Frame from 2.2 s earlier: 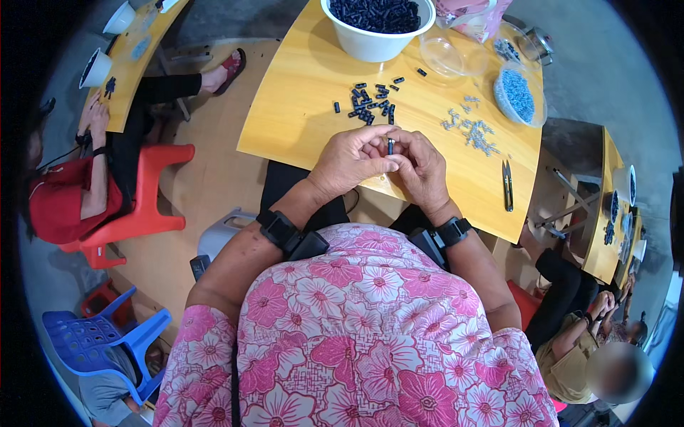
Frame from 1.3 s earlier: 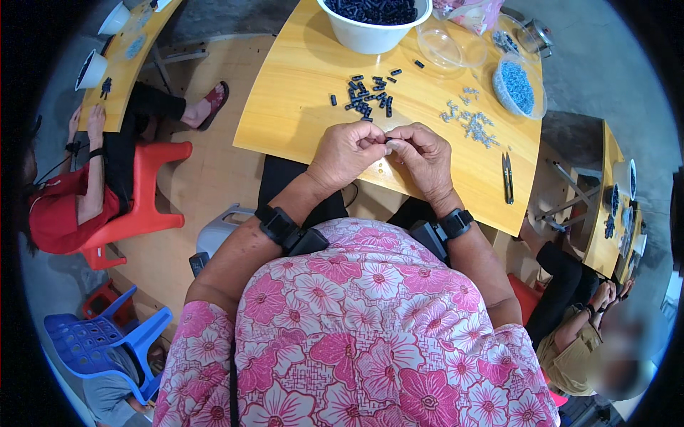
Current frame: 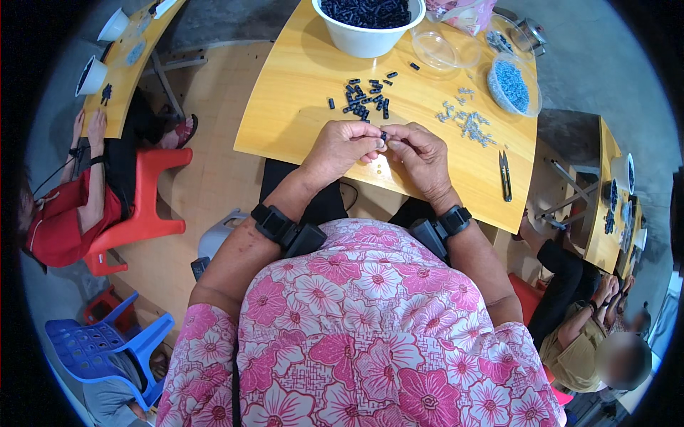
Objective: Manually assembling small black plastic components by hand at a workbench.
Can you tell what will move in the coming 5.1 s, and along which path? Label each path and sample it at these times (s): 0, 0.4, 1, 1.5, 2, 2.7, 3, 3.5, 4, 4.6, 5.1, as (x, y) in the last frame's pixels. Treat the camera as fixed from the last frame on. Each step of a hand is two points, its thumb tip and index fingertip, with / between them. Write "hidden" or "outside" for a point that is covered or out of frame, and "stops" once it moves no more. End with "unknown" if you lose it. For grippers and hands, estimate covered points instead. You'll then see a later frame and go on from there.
small black plastic component: (384, 137) (384, 138) (385, 138) (386, 139) (382, 143) (404, 138) (534, 213) hidden hidden hidden hidden
left hand: (379, 141)/(383, 140) (379, 139)/(384, 123) (381, 141)/(387, 119) (387, 156)/(389, 123) (388, 158)/(388, 132) (382, 153)/(388, 127) (372, 148)/(381, 128) (372, 156)/(377, 151) (339, 120)/(338, 94) (344, 124)/(342, 98) (343, 122)/(343, 98)
right hand: (389, 145)/(384, 132) (382, 151)/(383, 130) (380, 152)/(385, 132) (386, 149)/(386, 128) (381, 153)/(382, 133) (406, 152)/(408, 136) (526, 217)/(534, 206) (522, 234)/(528, 227) (433, 119)/(429, 110) (399, 104)/(395, 98) (395, 111)/(390, 102)

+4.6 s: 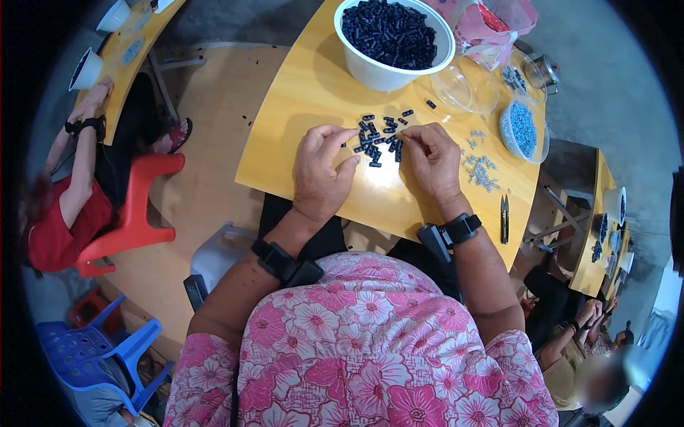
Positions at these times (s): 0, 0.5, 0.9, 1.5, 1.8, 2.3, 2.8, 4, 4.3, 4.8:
small black plastic shell: (399, 146) (399, 146) (412, 154) (420, 201) (419, 204) (418, 202) (420, 198) stops
left hand: (353, 160)/(354, 134) (352, 158)/(355, 133) (352, 156)/(356, 130) (409, 198)/(409, 191) stops
right hand: (410, 141)/(407, 135) (406, 148)/(401, 139) (412, 157)/(412, 150) (425, 200)/(422, 193) (426, 202)/(422, 194) (420, 201)/(419, 192) (426, 200)/(426, 192) (454, 173)/(458, 170) (453, 172)/(455, 173) (448, 179)/(448, 177)

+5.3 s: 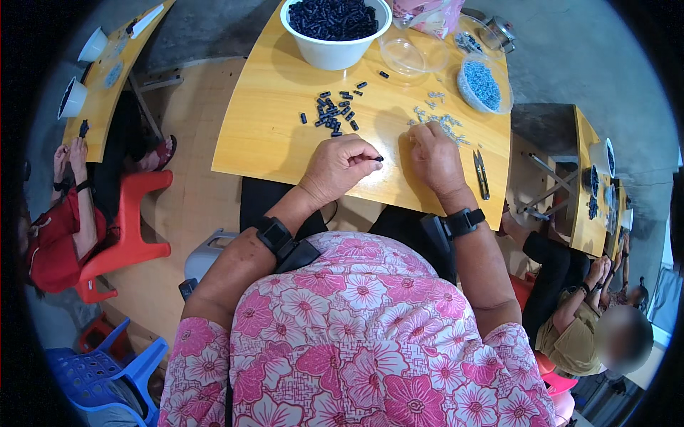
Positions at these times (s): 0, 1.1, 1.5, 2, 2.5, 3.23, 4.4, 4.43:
right hand: (413, 144)/(413, 144) (386, 152)/(383, 148) (388, 152)/(385, 146) (384, 151)/(384, 146) (386, 156)/(385, 147) (385, 156)/(385, 149) (386, 149)/(385, 149) (386, 150)/(385, 150)

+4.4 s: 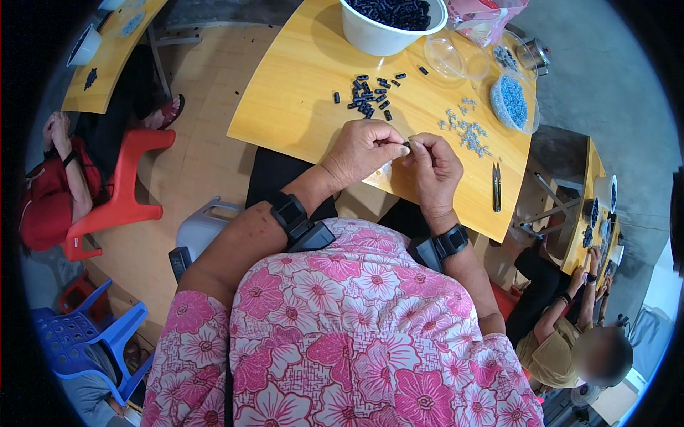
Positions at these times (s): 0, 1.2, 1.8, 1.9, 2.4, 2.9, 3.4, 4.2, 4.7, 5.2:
small black plastic shell: (395, 82) (395, 82) (395, 82) (395, 83) (413, 124) (410, 150) stops
right hand: (413, 145)/(411, 145) (407, 153)/(407, 137) (404, 91)/(403, 85) (403, 91)/(401, 86) (417, 129)/(421, 123) (412, 155)/(415, 143) (408, 143)/(403, 141) (417, 142)/(411, 138) (416, 145)/(412, 140) (409, 147)/(409, 144)

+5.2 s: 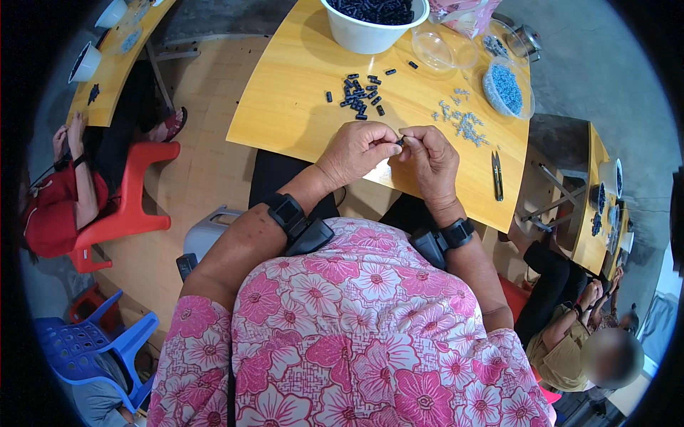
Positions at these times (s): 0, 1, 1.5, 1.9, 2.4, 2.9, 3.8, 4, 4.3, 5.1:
small black plastic shell: (400, 142) (400, 137) (399, 137) (399, 137) (398, 140) (396, 144) (520, 215) (513, 240) hidden hidden
small black plastic shell: (401, 140) (401, 136) (401, 136) (400, 135) (400, 140) (397, 141) (523, 217) (514, 241) hidden hidden
left hand: (395, 149)/(391, 147) (392, 141)/(391, 142) (391, 139)/(393, 141) (390, 141)/(391, 143) (396, 147)/(397, 131) (401, 162)/(401, 138) (382, 145)/(395, 126) (380, 143)/(393, 126) (389, 152)/(399, 137) (372, 143)/(376, 137)
right hand: (404, 141)/(404, 139) (397, 149)/(403, 132) (396, 149)/(402, 129) (392, 150)/(401, 128) (395, 150)/(401, 129) (393, 152)/(394, 134) (514, 219)/(523, 210) (507, 244)/(514, 236) (507, 235)/(512, 228) (392, 92)/(390, 88)

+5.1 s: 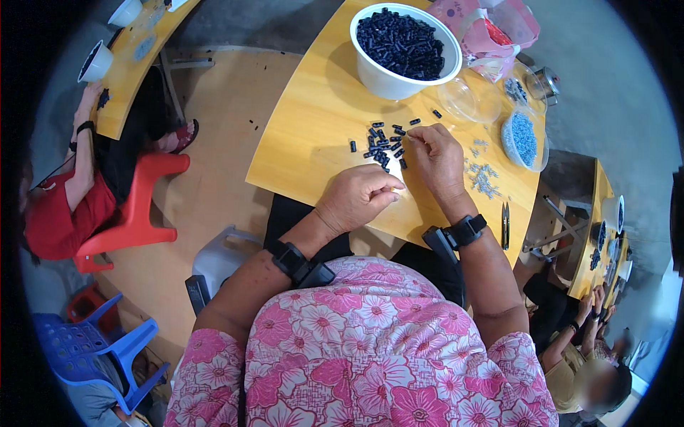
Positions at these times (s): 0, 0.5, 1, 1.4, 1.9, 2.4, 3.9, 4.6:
small black plastic shell: (401, 132) (402, 132) (407, 163) (410, 190) (411, 187) (430, 189) (404, 193) (400, 194)
right hand: (414, 140)/(413, 135) (410, 138)/(410, 133) (413, 152)/(417, 147) (419, 187)/(422, 176) (412, 188)/(414, 183) (427, 191)/(425, 190) (417, 196)/(418, 188) (453, 174)/(455, 174)

